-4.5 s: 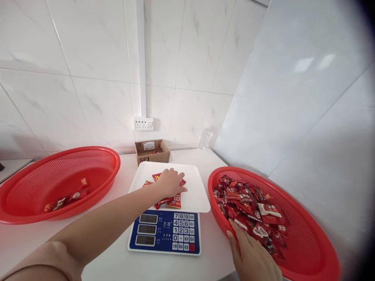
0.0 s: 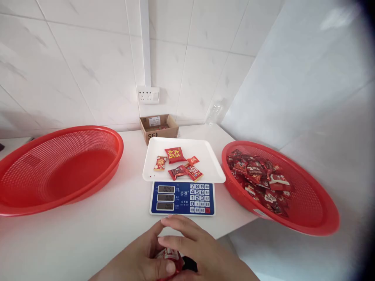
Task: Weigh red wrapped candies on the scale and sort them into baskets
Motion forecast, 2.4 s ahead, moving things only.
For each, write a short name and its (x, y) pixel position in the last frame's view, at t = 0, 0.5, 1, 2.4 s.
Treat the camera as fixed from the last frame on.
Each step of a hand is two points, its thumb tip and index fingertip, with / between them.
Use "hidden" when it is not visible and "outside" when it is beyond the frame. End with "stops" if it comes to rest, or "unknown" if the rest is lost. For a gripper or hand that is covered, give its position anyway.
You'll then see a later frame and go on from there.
handful of red wrapped candies: (170, 262) (184, 269) hidden hidden
left hand: (175, 264)/(183, 221) (178, 262)/(189, 234) (123, 193)/(119, 179) (158, 160)/(161, 156)
right hand: outside/(158, 250) (175, 280)/(168, 271) (260, 195)/(268, 179) (233, 186)/(232, 174)

